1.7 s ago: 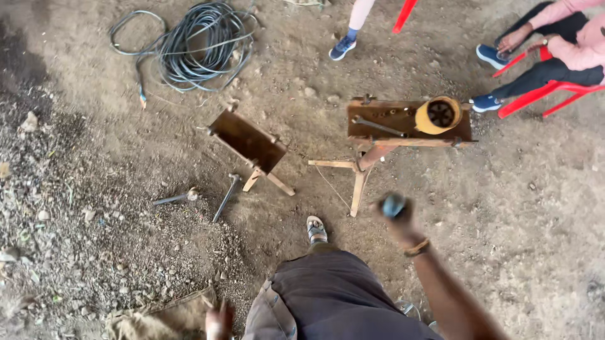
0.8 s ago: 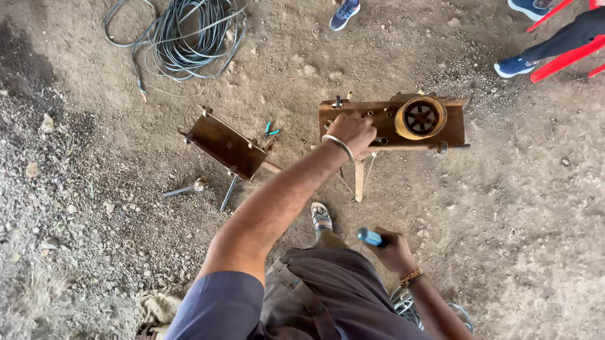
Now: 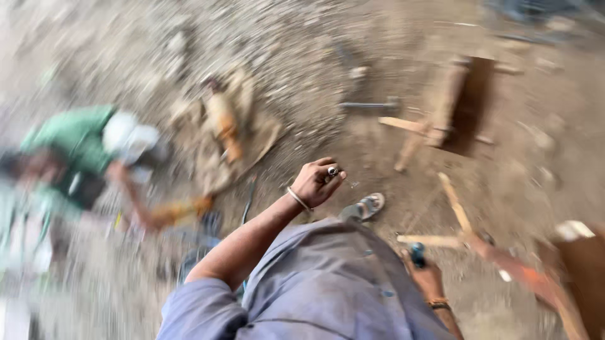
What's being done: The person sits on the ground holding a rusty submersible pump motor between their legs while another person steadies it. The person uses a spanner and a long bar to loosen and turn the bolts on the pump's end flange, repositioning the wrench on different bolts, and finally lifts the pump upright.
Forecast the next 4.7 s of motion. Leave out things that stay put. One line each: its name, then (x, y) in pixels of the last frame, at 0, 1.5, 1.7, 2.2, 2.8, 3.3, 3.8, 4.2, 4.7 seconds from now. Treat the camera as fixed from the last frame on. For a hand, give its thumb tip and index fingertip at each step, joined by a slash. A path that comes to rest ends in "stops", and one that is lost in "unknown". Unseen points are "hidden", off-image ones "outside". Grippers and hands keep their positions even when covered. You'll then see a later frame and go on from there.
long screwdriver with blue handle: (418, 256) (115, 166) (81, 151) (50, 163) (42, 176) (42, 180) (51, 181) stops
steel spanner: (333, 172) (214, 238) (195, 229) (179, 210) (186, 198) hidden hidden hidden hidden
left hand: (344, 178)/(339, 180) (101, 236)/(108, 237) (71, 221)/(76, 225) (52, 206)/(55, 208) (62, 204)/(65, 207) (70, 204)/(72, 204) (68, 205)/(70, 206) (79, 207)/(81, 209) (72, 208)/(75, 208)
right hand: (399, 245)/(403, 250) (113, 172)/(121, 166) (78, 153)/(86, 150) (48, 157)/(50, 158) (37, 171)/(45, 171) (41, 183)/(44, 178) (51, 178)/(49, 173) (46, 176)/(50, 172) (45, 174)/(49, 171)

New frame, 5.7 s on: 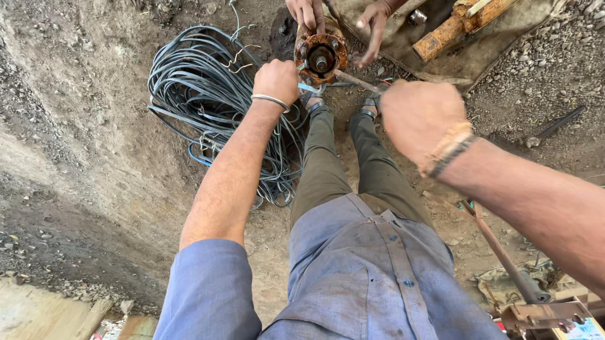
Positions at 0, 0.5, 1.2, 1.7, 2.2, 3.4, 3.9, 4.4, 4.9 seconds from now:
long screwdriver with blue handle: (376, 90) (414, 70) (412, 51) (402, 50) (392, 46) (393, 59) (392, 63) (393, 76) (456, 190)
steel spanner: (300, 68) (295, 67) (292, 69) (295, 71) (294, 73) (297, 89) (303, 116) (340, 133) (358, 140)
left hand: (293, 75)/(291, 74) (307, 61)/(294, 66) (305, 66)/(293, 67) (303, 69)/(299, 66) (301, 69)/(295, 72) (312, 89)/(303, 98) (313, 122)/(310, 119) (352, 135)/(351, 131) (392, 151)/(382, 148)
right hand: (402, 109)/(409, 108) (426, 85)/(430, 63) (423, 54)/(423, 37) (397, 57)/(419, 46) (388, 29)/(404, 33) (401, 56)/(408, 51) (403, 64)/(407, 57) (404, 79)/(405, 75) (443, 197)/(443, 205)

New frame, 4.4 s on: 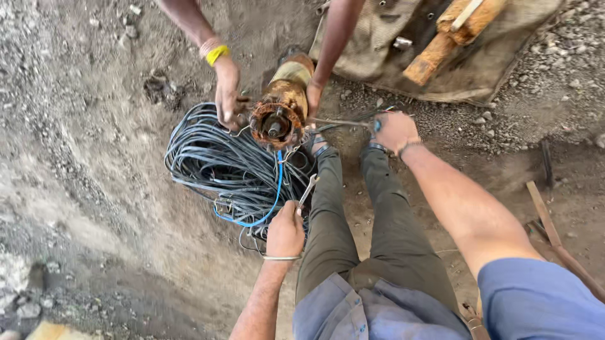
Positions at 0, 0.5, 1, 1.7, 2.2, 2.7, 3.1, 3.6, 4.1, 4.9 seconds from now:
long screwdriver with blue handle: (352, 123) (477, 242) (560, 235) (595, 233) (570, 221) outside (570, 204) (475, 235) (368, 238) (396, 134)
steel spanner: (305, 195) (342, 193) (445, 195) (463, 182) (478, 168) (477, 184) (514, 107) (492, 65) stops
pliers with teal handles: hidden (554, 227) (554, 227) (551, 226) (542, 222) (572, 212) (504, 199) (446, 214) (371, 218) (274, 141)
left hand: (301, 205)/(300, 201) (367, 210)/(357, 206) (498, 218)/(486, 220) (525, 192)/(519, 193) (527, 174)/(524, 176) (518, 184)/(512, 187) (545, 173)/(541, 156) (457, 257)/(451, 210) (360, 253)/(361, 230) (242, 152)/(238, 147)
right hand: (363, 124)/(367, 117) (459, 255)/(465, 263) (560, 230)/(543, 236) (603, 226)/(601, 224) (591, 209)/(585, 212) outside (558, 198)/(554, 200) (463, 239)/(469, 247) (351, 250)/(355, 253) (400, 154)/(401, 128)

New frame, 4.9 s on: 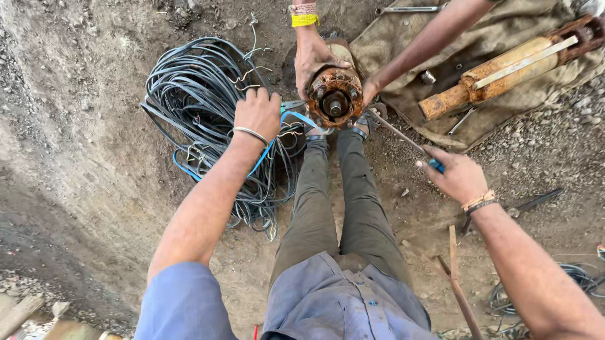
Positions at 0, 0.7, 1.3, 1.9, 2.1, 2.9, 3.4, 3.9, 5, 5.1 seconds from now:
long screwdriver with blue handle: (411, 143) (399, 126) (394, 120) (394, 115) (391, 112) (378, 110) (418, 141) (406, 145) (406, 135) (407, 135)
pliers with teal handles: (285, 107) (309, 99) (300, 96) (303, 84) (306, 84) (308, 83) (294, 118) (319, 110) stops
left hand: (279, 105)/(277, 99) (299, 99)/(295, 89) (291, 98)/(289, 96) (297, 96)/(296, 90) (299, 100)/(297, 92) (302, 104)/(304, 90) (276, 134)/(274, 131) (294, 127)/(290, 129) (290, 118)/(287, 120) (292, 117)/(289, 119)
right hand: (410, 159)/(415, 139) (402, 137)/(401, 119) (385, 123)/(396, 117) (387, 106)/(398, 111) (382, 105)/(393, 107) (363, 107)/(366, 100) (409, 139)/(412, 141) (419, 164)/(408, 139) (410, 149)/(402, 129) (411, 148)/(401, 125)

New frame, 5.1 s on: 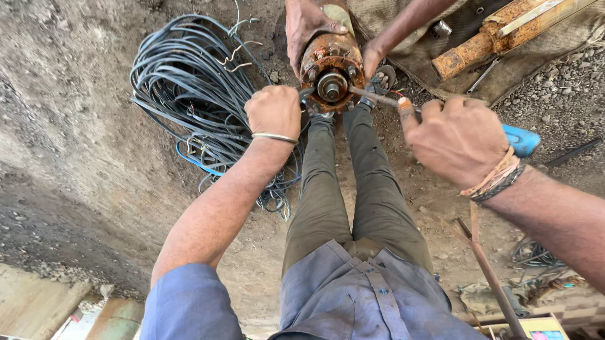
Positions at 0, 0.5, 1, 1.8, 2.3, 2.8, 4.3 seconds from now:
long screwdriver with blue handle: (416, 110) (422, 101) (412, 114) (414, 113) (422, 106) (419, 117) (433, 117)
left hand: (282, 99)/(279, 101) (284, 87)/(279, 90) (289, 96)/(287, 100) (295, 102)/(283, 100) (284, 98)/(281, 99) stops
right hand: (422, 126)/(409, 98) (430, 118)/(423, 93) (419, 130)/(421, 109) (427, 134)/(425, 110) (432, 125)/(426, 98) (428, 126)/(441, 123) (436, 124)/(452, 121)

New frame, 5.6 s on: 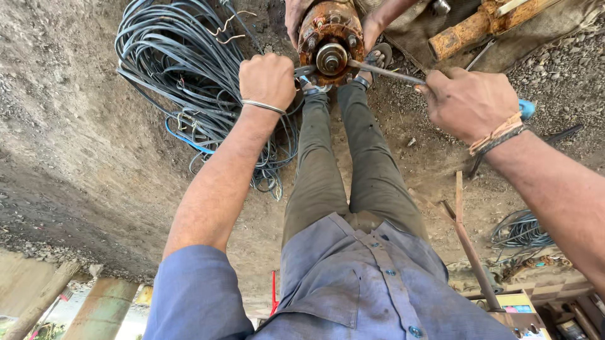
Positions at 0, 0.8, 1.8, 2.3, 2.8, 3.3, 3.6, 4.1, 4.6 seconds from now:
long screwdriver with blue handle: (423, 83) (421, 79) (423, 84) (421, 89) (420, 84) (419, 95) (421, 80) (424, 90) (416, 88)
pliers with teal handles: (300, 72) (299, 74) (299, 75) (304, 79) (306, 81) (307, 77) (302, 74) (306, 83) (303, 83)
left hand: (284, 72)/(282, 75) (281, 79)/(281, 78) (280, 77)/(279, 77) (287, 79)/(285, 82) (289, 81)/(288, 85) (288, 71)/(287, 76) (282, 71)/(281, 74) (286, 81)/(287, 81) (290, 84)/(288, 85)
right hand: (425, 90)/(441, 88) (409, 82)/(428, 80) (414, 89)/(439, 91) (416, 93)/(436, 96) (408, 84)/(431, 86) (409, 99)/(431, 103) (407, 85)/(430, 85) (409, 93)/(432, 97) (405, 90)/(428, 92)

